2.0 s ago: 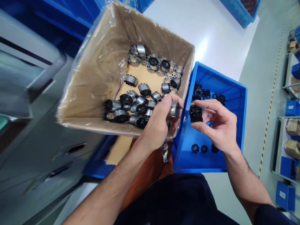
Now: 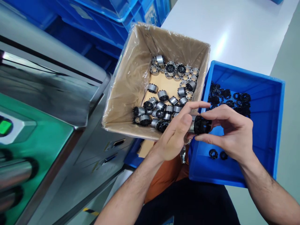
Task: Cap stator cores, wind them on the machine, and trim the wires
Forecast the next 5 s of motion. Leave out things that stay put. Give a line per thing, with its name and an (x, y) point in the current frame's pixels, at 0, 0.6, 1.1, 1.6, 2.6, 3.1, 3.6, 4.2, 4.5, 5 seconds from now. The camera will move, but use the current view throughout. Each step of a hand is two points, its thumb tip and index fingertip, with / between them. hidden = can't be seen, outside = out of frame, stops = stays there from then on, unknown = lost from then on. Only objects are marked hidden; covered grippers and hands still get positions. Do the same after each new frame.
steel stator core: (192, 124) (191, 117) (192, 117) (190, 116) hidden hidden hidden hidden hidden hidden
black plastic end cap: (202, 125) (205, 124) (199, 117) (198, 116) hidden hidden hidden hidden hidden hidden
blue bin of black caps: (238, 125) (238, 125) (238, 125) (238, 125) (237, 115) (236, 124) stops
left hand: (188, 113)/(207, 111) (195, 108)/(202, 116) (188, 104)/(205, 104) (208, 122)/(204, 110) (165, 94)/(153, 81) (179, 76)/(171, 64) (164, 99)/(165, 91) (162, 187)/(168, 170) (134, 218)/(138, 199) outside
right hand: (191, 139)/(199, 117) (191, 143)/(214, 129) (191, 129)/(198, 107) (189, 126)/(193, 107) (245, 164)/(237, 163) (205, 105)/(200, 95) (180, 81)/(181, 73) (179, 83)/(181, 74) (171, 101)/(172, 90) (170, 119)/(169, 110)

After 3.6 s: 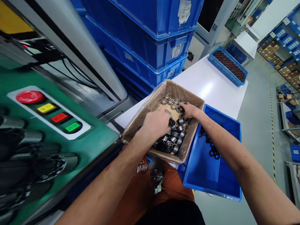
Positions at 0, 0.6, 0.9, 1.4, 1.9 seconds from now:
left hand: (169, 126)/(170, 120) (151, 209)/(159, 191) outside unknown
right hand: (180, 115)/(181, 109) (180, 116)/(182, 111) (174, 128)/(175, 121) (170, 143)/(170, 135) (146, 166)/(154, 149)

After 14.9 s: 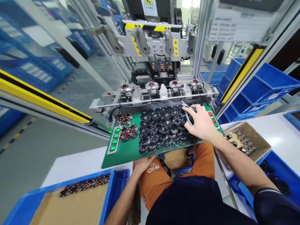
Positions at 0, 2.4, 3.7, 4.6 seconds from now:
copper-wound stator: (175, 83) (175, 83) (113, 145) hidden
copper-wound stator: (195, 83) hidden (147, 160) hidden
right hand: (186, 121)/(183, 109) (174, 75)/(175, 70) (148, 166)/(154, 165) (155, 140)/(158, 142)

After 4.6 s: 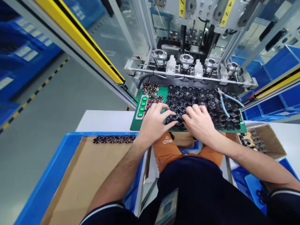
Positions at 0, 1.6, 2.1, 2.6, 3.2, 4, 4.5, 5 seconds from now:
black capped stator core: (171, 119) hidden hidden (130, 125) (207, 52) (208, 60) (210, 64) (213, 61)
black capped stator core: (185, 119) (245, 128) (252, 129) (249, 128) (248, 60) (235, 62) (229, 69) (236, 65)
right hand: (185, 117)/(186, 119) (240, 127)/(244, 125) (247, 129)/(251, 127) (244, 128)/(247, 123) (239, 66)/(242, 58) (225, 67)/(229, 62) (222, 77)/(226, 65) (184, 100)/(182, 93)

